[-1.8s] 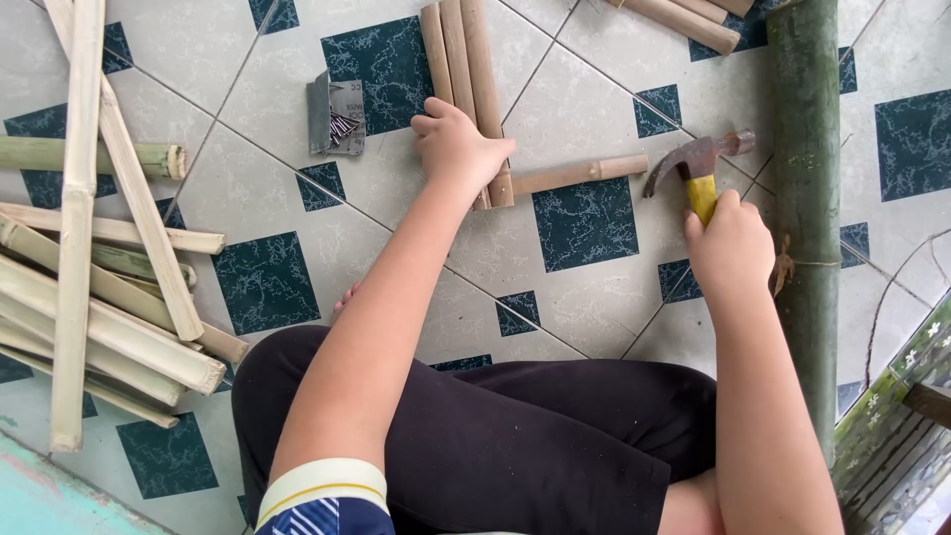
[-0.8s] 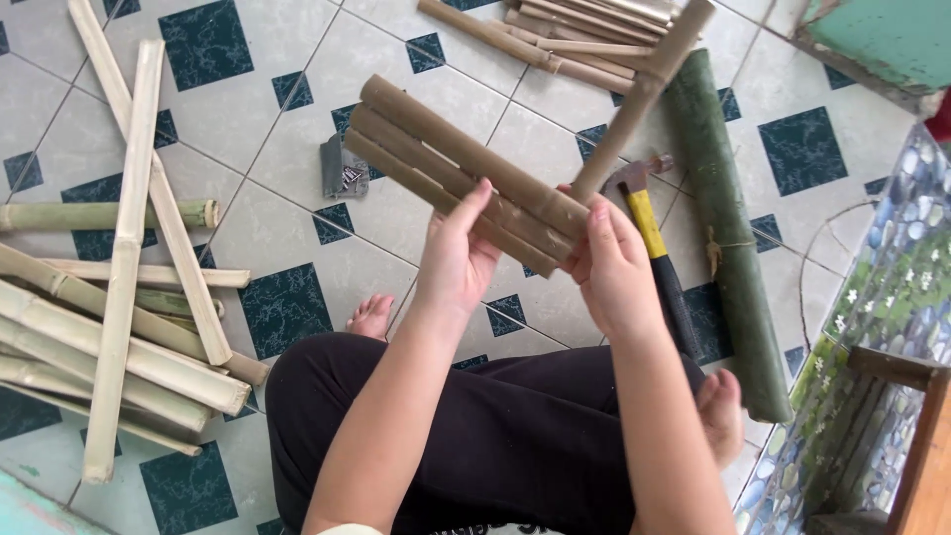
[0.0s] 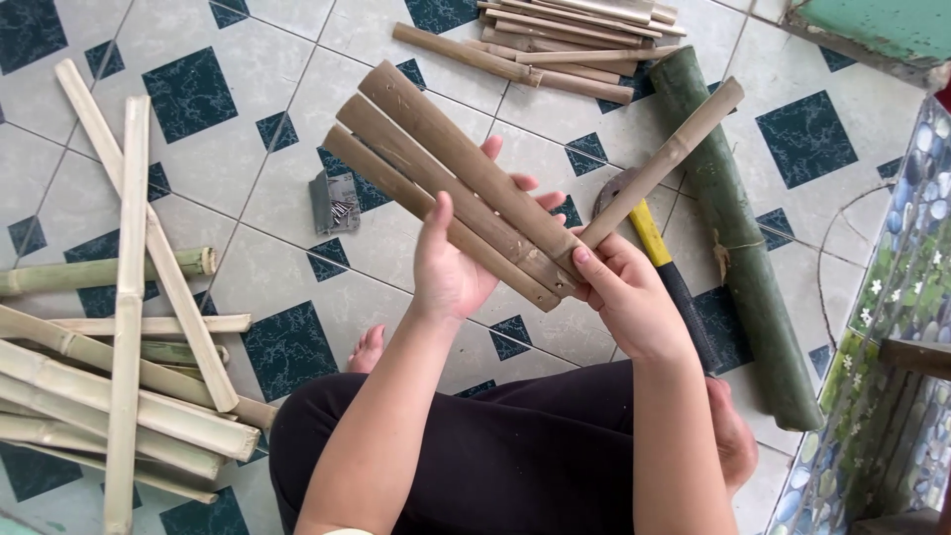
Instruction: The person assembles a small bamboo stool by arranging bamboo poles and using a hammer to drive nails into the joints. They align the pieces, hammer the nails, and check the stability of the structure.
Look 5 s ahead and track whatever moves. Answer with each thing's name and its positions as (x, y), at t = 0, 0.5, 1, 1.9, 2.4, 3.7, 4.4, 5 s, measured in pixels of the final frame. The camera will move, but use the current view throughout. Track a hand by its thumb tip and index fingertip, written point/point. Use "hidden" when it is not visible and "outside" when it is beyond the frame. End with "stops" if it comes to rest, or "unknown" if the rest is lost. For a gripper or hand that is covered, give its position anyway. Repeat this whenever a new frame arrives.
nailed bamboo slat assembly: (458, 184) (456, 210) (478, 153) (511, 200) (498, 185) (482, 131) (469, 185) (474, 212)
left hand: (437, 193)/(496, 140) (413, 198)/(460, 175) (542, 214)/(532, 177) (522, 196)/(524, 195) (486, 176)/(501, 175) (542, 224)/(519, 173) (517, 200)/(528, 179) (416, 176)/(433, 159)
right hand: (578, 247)/(565, 229) (602, 221)/(566, 232) (619, 220)/(606, 208) (618, 228)/(593, 225) (557, 241)/(543, 238) (584, 227)/(584, 201) (603, 225)/(604, 202) (608, 224)/(611, 199)

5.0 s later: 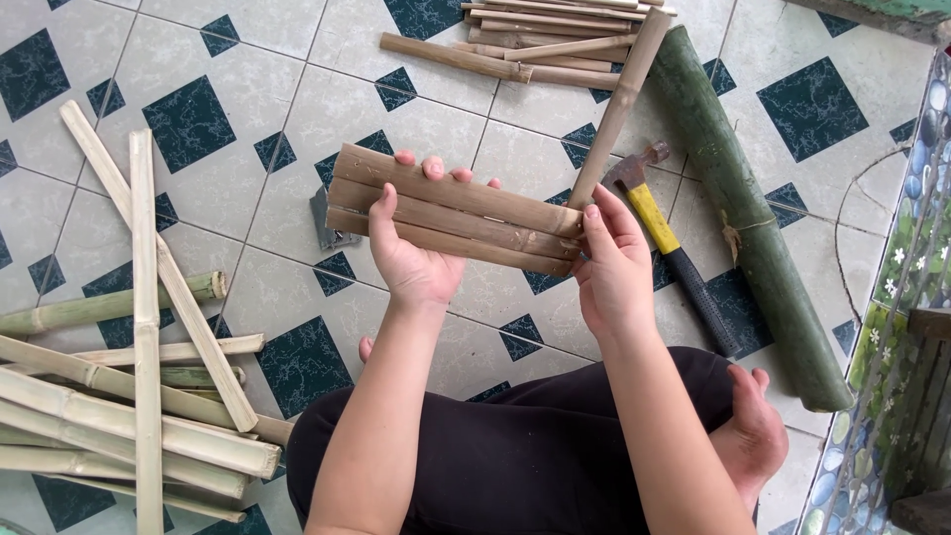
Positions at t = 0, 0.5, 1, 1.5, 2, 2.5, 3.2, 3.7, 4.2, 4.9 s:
nailed bamboo slat assembly: (453, 211) (460, 202) (470, 221) (460, 206) (421, 187) (435, 200) (454, 167) (454, 177) (455, 185) (464, 200)
claw hammer with yellow and black handle: (670, 248) (670, 248) (670, 248) (670, 248) (670, 248) (664, 231) (643, 204) (667, 205) (663, 210) (626, 209)
left hand: (386, 182)/(403, 162) (505, 205)/(508, 166) (471, 208)/(498, 198) (469, 203)/(498, 187) (457, 183)/(462, 180) (456, 182)/(463, 204) (435, 155)/(452, 169) (440, 157)/(459, 173) (446, 166)/(471, 170) (489, 185)/(506, 220)
right hand: (595, 210)/(598, 183) (574, 217)/(574, 199) (540, 223)/(538, 229) (536, 238)/(541, 231) (580, 216)/(606, 205) (661, 247)/(682, 240) (635, 190)/(626, 220) (659, 179)/(648, 208) (651, 191)/(645, 212) (616, 205)/(611, 230)

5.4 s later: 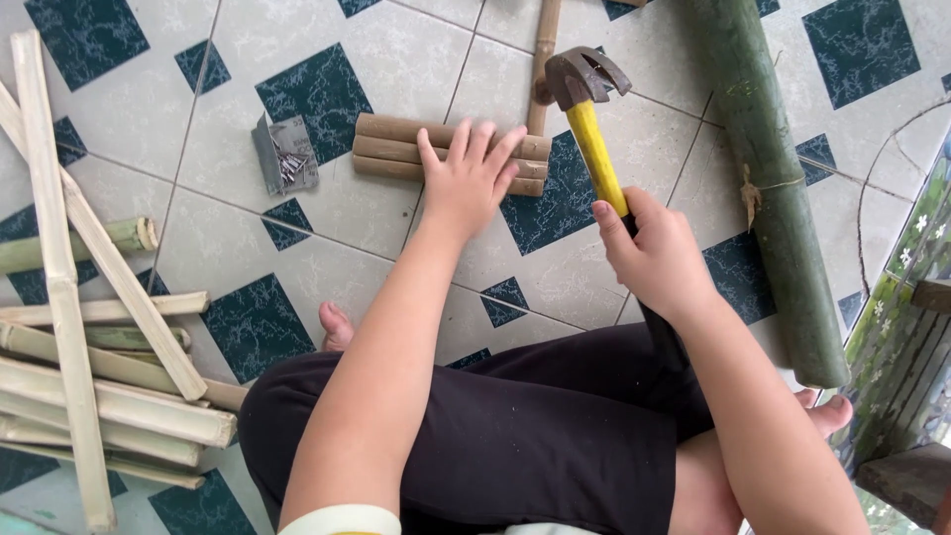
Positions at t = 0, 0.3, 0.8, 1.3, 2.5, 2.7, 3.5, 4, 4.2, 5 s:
nailed bamboo slat assembly: (450, 155) (447, 164) (436, 168) (441, 169) (433, 169) (431, 167) (428, 166) (420, 176) (418, 178) (458, 184)
claw hammer with yellow and black handle: (617, 205) (596, 201) (575, 206) (572, 206) (559, 214) (555, 206) (554, 208) (627, 191) (632, 195) (673, 218)
left hand: (514, 165)/(522, 127) (498, 154)/(494, 132) (473, 148)/(462, 135) (477, 153)/(447, 111) (471, 150)/(440, 114) (470, 151)/(438, 114) (463, 146)/(451, 119) (503, 167)/(468, 137) (502, 170)/(467, 139) (483, 146)/(489, 138)
right hand: (602, 200)/(607, 233) (589, 204)/(598, 200) (571, 208)/(584, 214) (571, 213)/(594, 224) (565, 214)/(587, 224) (563, 213)/(586, 217) (556, 212)/(585, 233) (621, 181)/(644, 192) (622, 191)/(652, 188) (619, 194)/(646, 170)

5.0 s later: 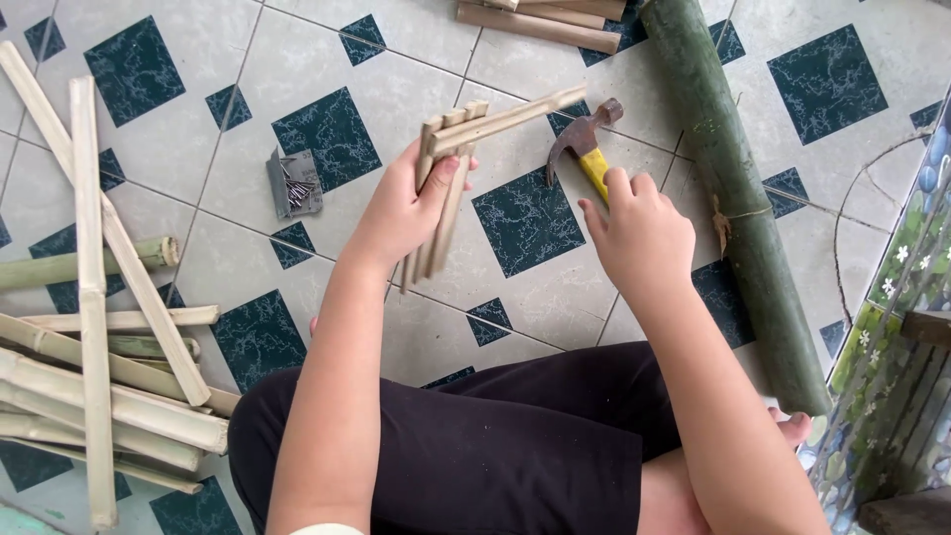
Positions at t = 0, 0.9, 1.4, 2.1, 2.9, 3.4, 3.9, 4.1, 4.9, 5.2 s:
nailed bamboo slat assembly: (443, 186) (499, 279) (511, 258) (501, 275) (501, 309) (501, 301) (498, 299) (497, 292) (511, 284) (508, 284)
claw hammer with yellow and black handle: (621, 211) (566, 179) stops
left hand: (463, 152)/(471, 147) (516, 206)/(534, 219) (529, 263)/(541, 232) (520, 245)/(537, 221) (523, 227)/(560, 216) (501, 204)/(547, 199) (490, 188)/(538, 179) (492, 193)/(533, 185) (497, 197)/(513, 219) (486, 182)/(508, 212)
right hand: (591, 202)/(614, 182) (566, 209)/(560, 198) (552, 277)/(569, 224) (557, 268)/(574, 217) (544, 261)/(577, 230) (546, 252)/(576, 199) (530, 242)/(543, 173) (524, 251)/(537, 173) (530, 247)/(541, 182) (532, 241)/(540, 172)

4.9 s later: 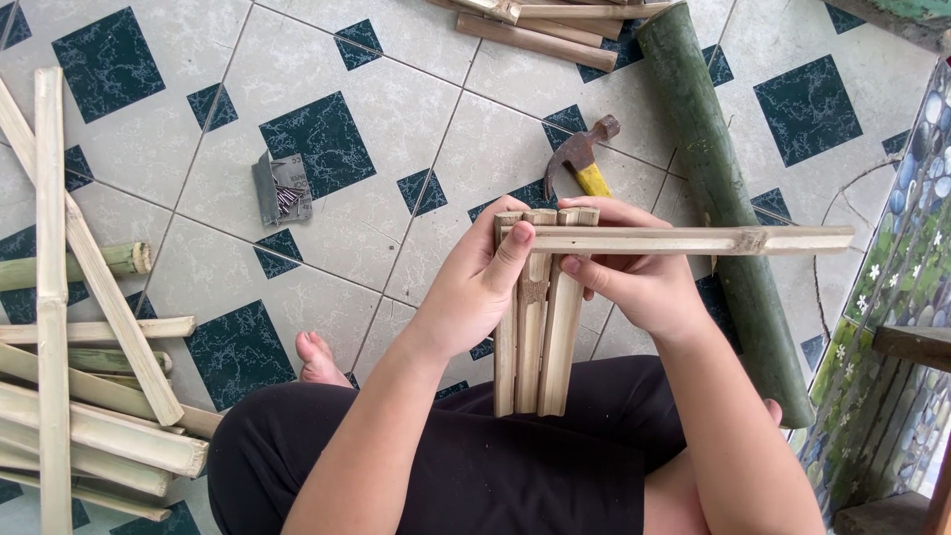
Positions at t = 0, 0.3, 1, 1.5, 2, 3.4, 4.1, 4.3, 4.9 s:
nailed bamboo slat assembly: (539, 308) (534, 307) (484, 238) (486, 226) (481, 167) (519, 194) (550, 207) (542, 203) (474, 158)
left hand: (532, 220)/(542, 241) (519, 204)/(536, 234) (365, 146)/(397, 132) (400, 151)/(432, 127) (528, 185)/(513, 146) (415, 152)/(467, 145) (447, 164)/(465, 189) (434, 156)/(447, 183) (372, 140)/(389, 165)
right hand: (555, 269)/(564, 203) (555, 262)/(560, 192) (517, 318)/(519, 295) (509, 300)/(496, 302) (548, 261)/(545, 194) (583, 224)/(538, 174) (602, 194)/(566, 160) (600, 197)/(571, 150) (597, 202)/(650, 137)

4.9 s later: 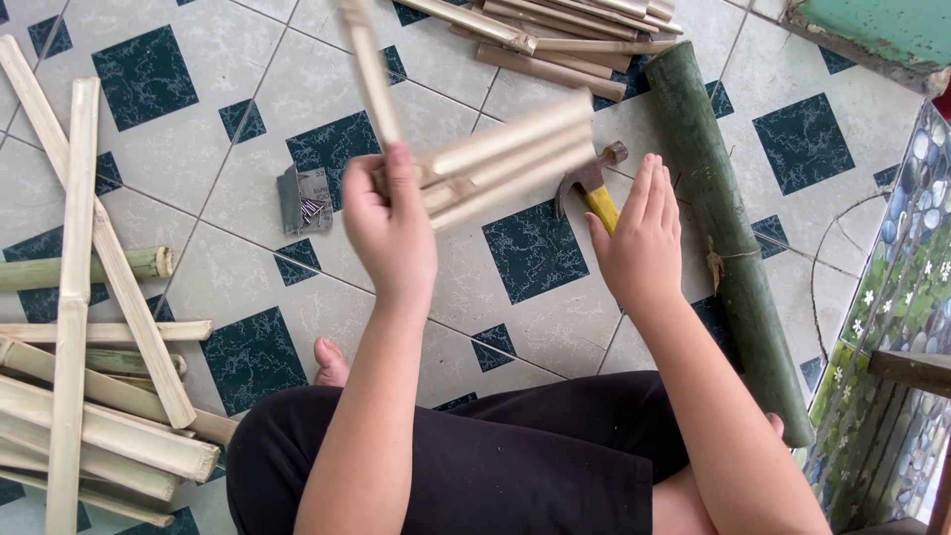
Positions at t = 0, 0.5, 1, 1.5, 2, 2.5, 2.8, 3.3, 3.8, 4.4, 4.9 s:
nailed bamboo slat assembly: (487, 166) (409, 94) (408, 90) (433, 161) (531, 188) (492, 202) (494, 199) (471, 195) (463, 182) (458, 181) (452, 182)
short brown bamboo slat: (551, 73) (551, 73) (501, 134) (477, 237) (485, 229) stops
left hand: (398, 146)/(409, 171) (254, 155)/(302, 159) (245, 148)/(303, 156) (317, 172)/(326, 137) (401, 224)/(425, 197) (366, 254)/(420, 257) (432, 245)/(421, 262) (413, 261)/(386, 245) (413, 246)/(393, 237) (412, 241)/(396, 239) (402, 240)/(379, 231)
right hand: (591, 217)/(639, 158) (585, 136)/(585, 91) (526, 165)/(534, 150) (490, 260)/(485, 256) (606, 219)/(633, 164) (591, 178)/(588, 167) (577, 179)/(575, 168) (536, 179)/(534, 162) (522, 180)/(545, 146) (512, 176)/(523, 149) (500, 179)/(482, 152)

